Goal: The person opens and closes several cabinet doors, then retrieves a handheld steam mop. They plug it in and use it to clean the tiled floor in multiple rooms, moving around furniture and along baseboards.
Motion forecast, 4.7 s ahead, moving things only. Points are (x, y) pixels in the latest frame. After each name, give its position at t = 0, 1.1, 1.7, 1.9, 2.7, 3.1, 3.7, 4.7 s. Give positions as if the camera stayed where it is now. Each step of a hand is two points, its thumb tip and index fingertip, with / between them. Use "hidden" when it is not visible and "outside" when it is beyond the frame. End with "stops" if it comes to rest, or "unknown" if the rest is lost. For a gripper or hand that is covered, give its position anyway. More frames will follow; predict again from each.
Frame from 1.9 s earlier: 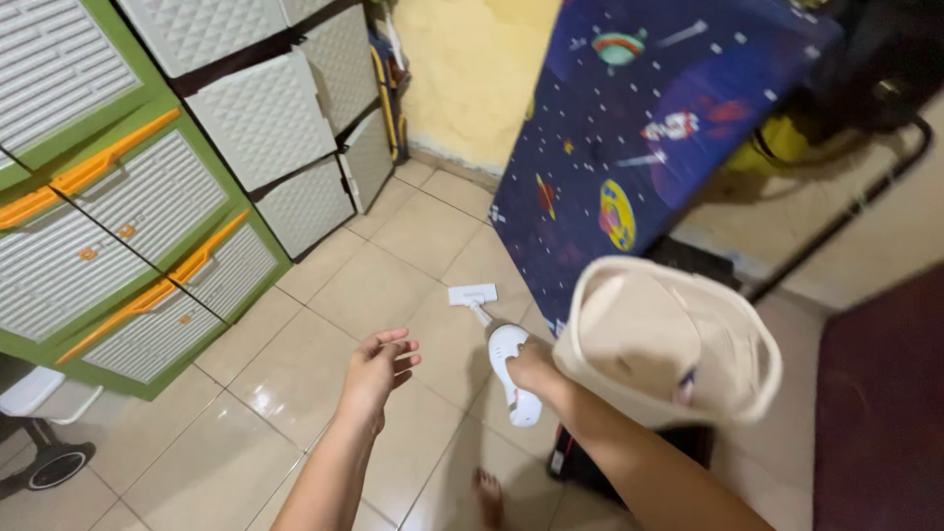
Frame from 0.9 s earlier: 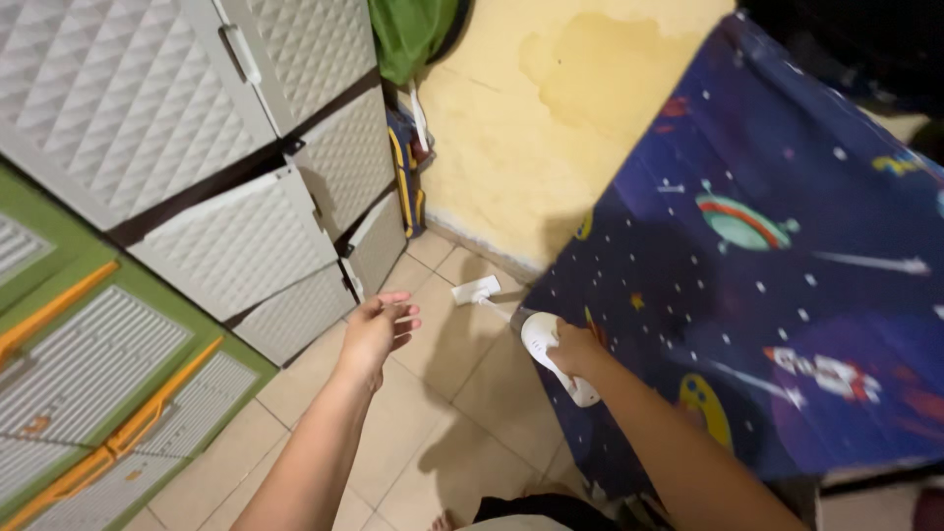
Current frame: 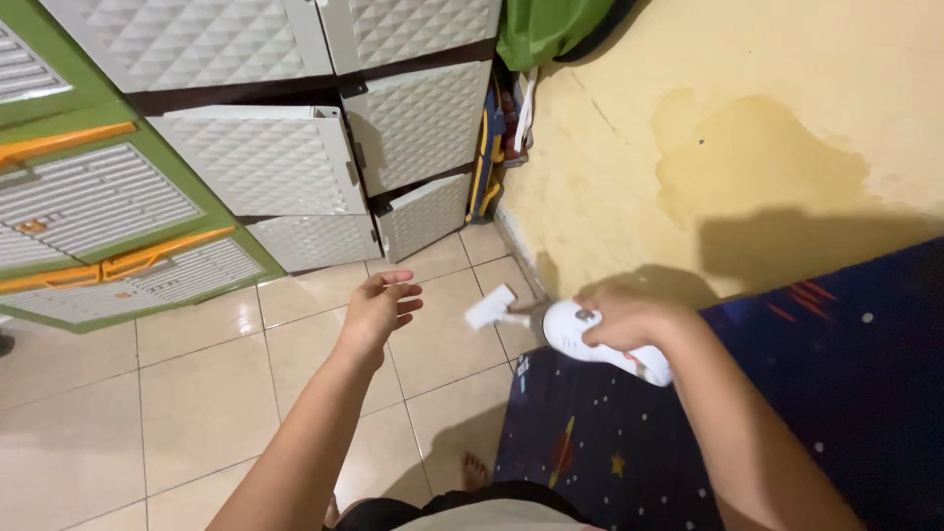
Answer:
white stick vacuum cleaner: (569, 327) (546, 314) (536, 250) (535, 233) (541, 215) (512, 216) (483, 207) (495, 313)
left hand: (398, 287)/(409, 277) (505, 338)/(494, 304) (539, 284)/(517, 230) (532, 271)/(522, 214) (535, 234)/(517, 200) (504, 263)/(501, 210) (486, 262)/(468, 208) (469, 367)/(488, 304)
right hand: (592, 340)/(583, 305) (563, 317)/(559, 302) (554, 263)/(572, 230) (518, 255)/(556, 203) (514, 231)/(539, 200) (498, 244)/(526, 189) (459, 232)/(521, 173) (521, 351)/(522, 296)

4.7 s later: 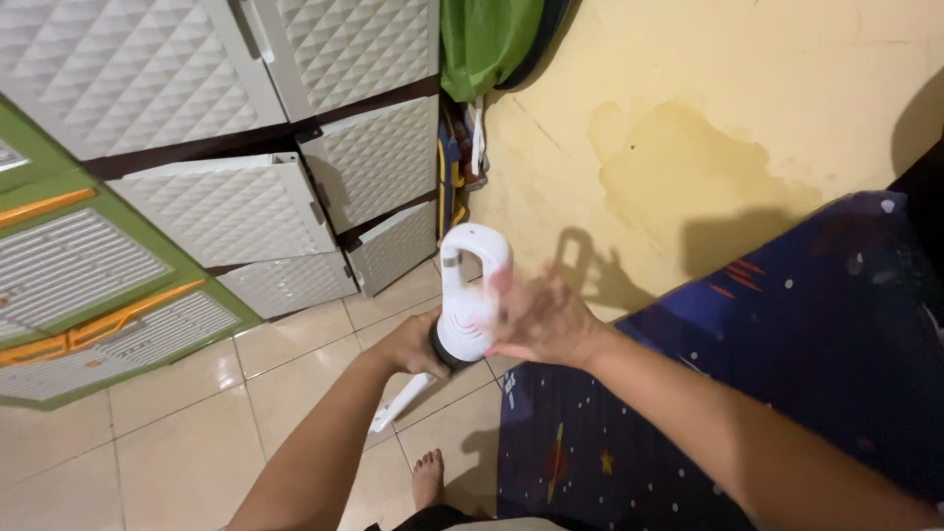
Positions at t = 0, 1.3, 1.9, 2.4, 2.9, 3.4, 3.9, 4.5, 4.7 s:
white stick vacuum cleaner: (463, 324) (472, 280) (475, 307) (482, 322) (491, 329) (560, 395) (555, 426) (505, 351) (442, 317)
left hand: (444, 380)/(457, 317) (489, 338)/(448, 284) (494, 365)/(456, 305) (490, 387)/(483, 334) (509, 378)/(473, 317) (555, 434)/(543, 365) (548, 446)/(547, 391) (508, 389)/(477, 335) (451, 349)/(419, 303)
right hand: (487, 355)/(475, 300) (444, 302)/(501, 252) (458, 343)/(487, 273) (481, 361)/(484, 285) (476, 363)/(512, 298) (597, 388)/(601, 371) (593, 468)/(588, 397) (554, 345)/(504, 323) (473, 299)/(439, 288)

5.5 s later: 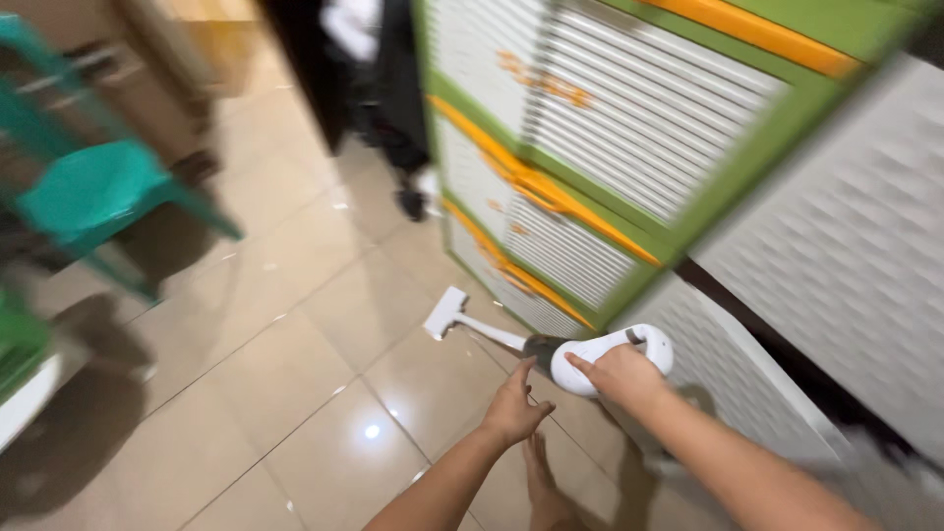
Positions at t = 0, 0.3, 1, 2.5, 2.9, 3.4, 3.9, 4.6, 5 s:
white stick vacuum cleaner: (572, 366) (494, 275) (393, 259) (481, 381) (414, 389) (289, 292) (230, 269) (199, 225) (151, 160)
left hand: (551, 407)/(530, 357) (450, 337)/(422, 312) (350, 314)/(337, 307) (373, 430)/(356, 425) (380, 386)/(377, 390) (270, 292)/(289, 291) (209, 288)/(252, 281) (156, 237)/(188, 218) (132, 189)/(193, 183)
right hand: (604, 372)/(568, 351) (520, 267)/(487, 266) (435, 258)/(394, 238) (495, 349)/(470, 364) (446, 373)/(396, 365) (302, 289)/(274, 264) (234, 248)/(205, 230) (190, 187)/(176, 169) (133, 158)/(127, 135)

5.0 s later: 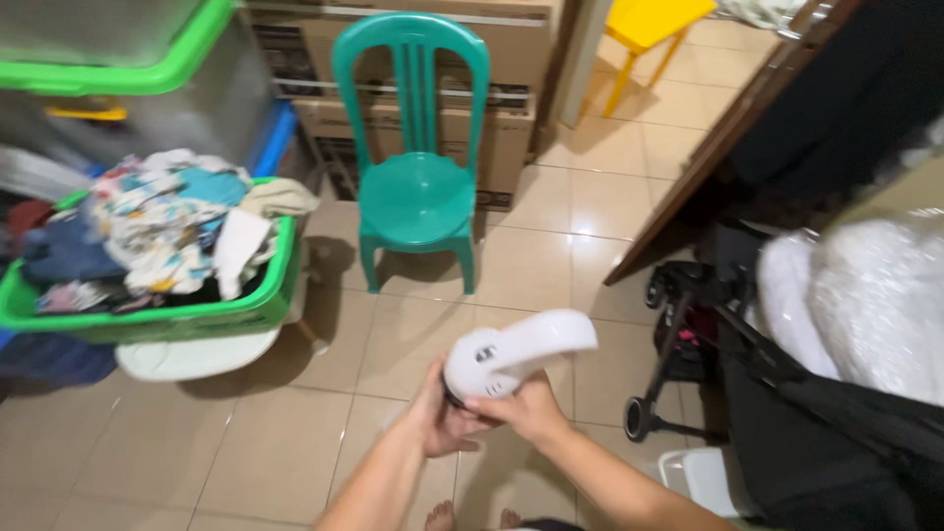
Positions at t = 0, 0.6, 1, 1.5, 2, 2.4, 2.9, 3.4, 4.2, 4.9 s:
white stick vacuum cleaner: (481, 367) (627, 176) (695, 90) outside outside outside outside outside outside outside
left hand: (440, 359)/(492, 385) (629, 238)/(607, 188) (703, 134)/(664, 112) (680, 48)/(667, 16) outside outside outside outside outside outside
right hand: (471, 404)/(486, 350) (618, 185)/(639, 143) (666, 97)/(725, 71) outside outside outside outside outside outside outside

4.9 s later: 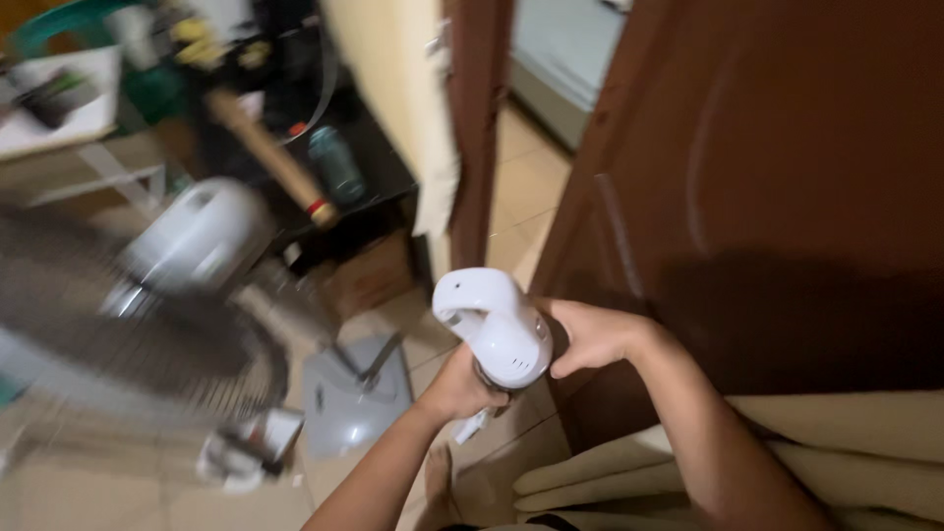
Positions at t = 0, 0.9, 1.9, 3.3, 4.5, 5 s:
white stick vacuum cleaner: (509, 348) (585, 196) (652, 117) (674, 22) (754, 48) (783, 60)
brown wooden door: (760, 207) (807, 136) (869, 132) outside stops
left hand: (510, 404)/(509, 339) (587, 223)/(589, 189) (645, 139)/(644, 108) (650, 52)/(678, 40) (736, 63)/(748, 47) (740, 74)/(796, 57)
right hand: (555, 378)/(513, 307) (628, 225)/(632, 213) (670, 175)/(671, 178) (654, 5)/(700, 2) (727, 40)/(774, 44) (757, 63)/(809, 53)

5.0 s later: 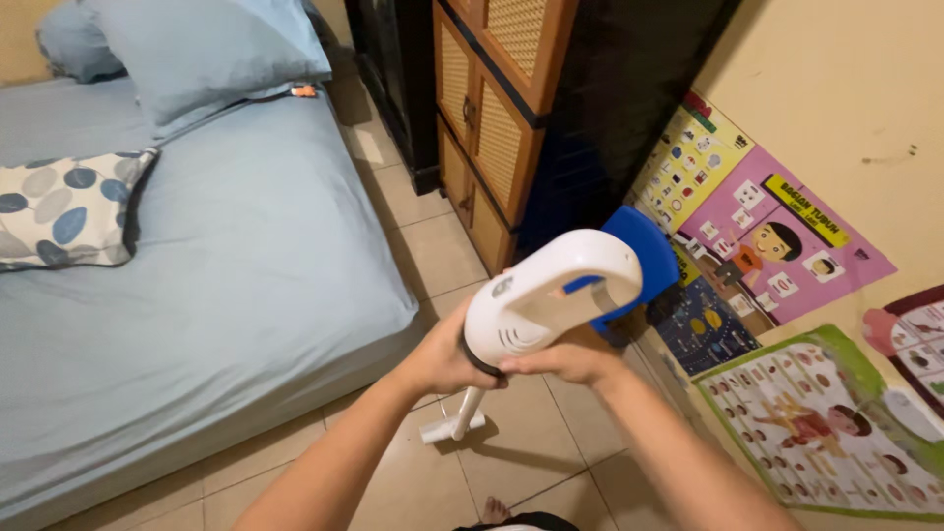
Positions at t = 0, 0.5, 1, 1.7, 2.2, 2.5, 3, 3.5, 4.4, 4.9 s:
white stick vacuum cleaner: (509, 322) (524, 297) (516, 286) (512, 319) (467, 227) (441, 182) (406, 129) (383, 88) (344, 34) (344, 23)
left hand: (502, 388)/(498, 292) (528, 332)/(502, 285) (521, 323)/(498, 257) (511, 347)/(501, 290) (457, 271)/(451, 252) (418, 216)/(415, 205) (392, 141)/(389, 130) (356, 85)/(354, 76) (276, 3)/outside outside
right hand: (511, 370)/(516, 285) (487, 321)/(516, 285) (540, 278)/(550, 259) (523, 342)/(537, 304) (474, 246)/(485, 222) (450, 198)/(458, 178) (408, 135)/(418, 123) (383, 94)/(391, 87) (348, 41)/(354, 28) (347, 32)/(355, 19)

